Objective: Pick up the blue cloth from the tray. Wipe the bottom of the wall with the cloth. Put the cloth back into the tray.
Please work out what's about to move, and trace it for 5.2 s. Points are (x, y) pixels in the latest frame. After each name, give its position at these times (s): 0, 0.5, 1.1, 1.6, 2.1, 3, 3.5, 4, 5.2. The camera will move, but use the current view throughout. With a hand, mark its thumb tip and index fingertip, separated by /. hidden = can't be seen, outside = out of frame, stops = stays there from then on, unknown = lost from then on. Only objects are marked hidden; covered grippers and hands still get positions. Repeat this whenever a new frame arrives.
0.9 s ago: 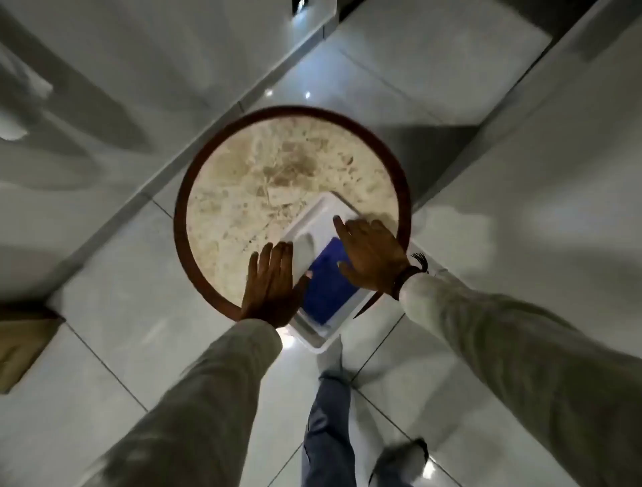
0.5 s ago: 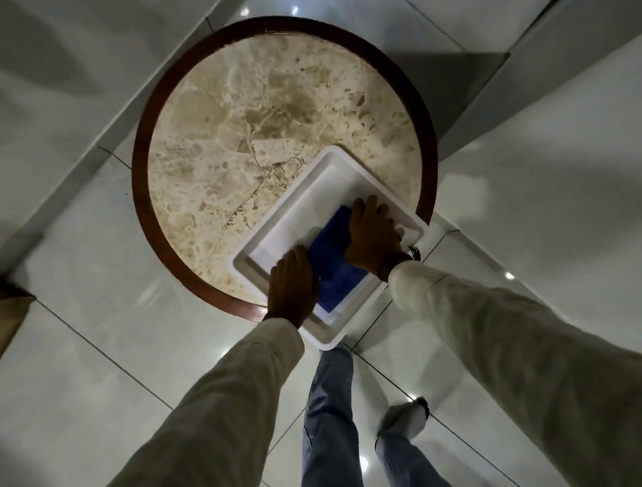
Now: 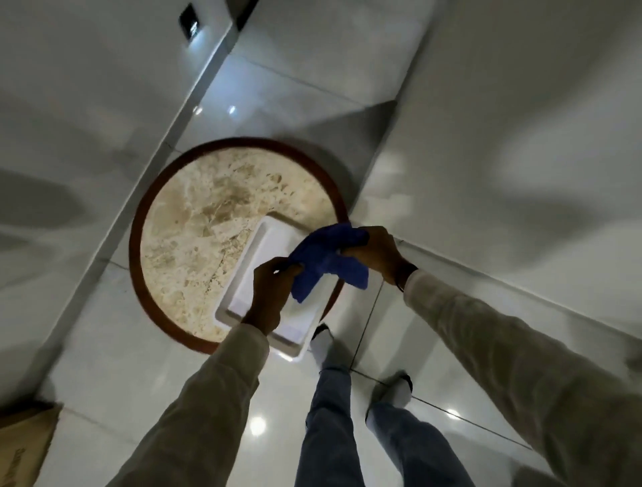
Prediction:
blue cloth: (325, 257) (535, 294) (490, 317) (447, 281) (418, 258) (444, 266) (457, 273) (491, 284) (548, 288)
left hand: (301, 271)/(301, 273) (525, 265)/(528, 286) (481, 291)/(482, 276) (461, 268)/(482, 269) (461, 267)/(482, 275) (460, 265)/(480, 273) (458, 263)/(477, 271) (458, 262)/(477, 270) (520, 273)/(531, 275)
right hand: (339, 252)/(344, 247) (528, 319)/(516, 293) (499, 319)/(489, 315) (444, 281)/(449, 280) (409, 256)/(411, 252) (443, 265)/(444, 263) (452, 272)/(450, 269) (486, 286)/(488, 283) (560, 297)/(548, 283)

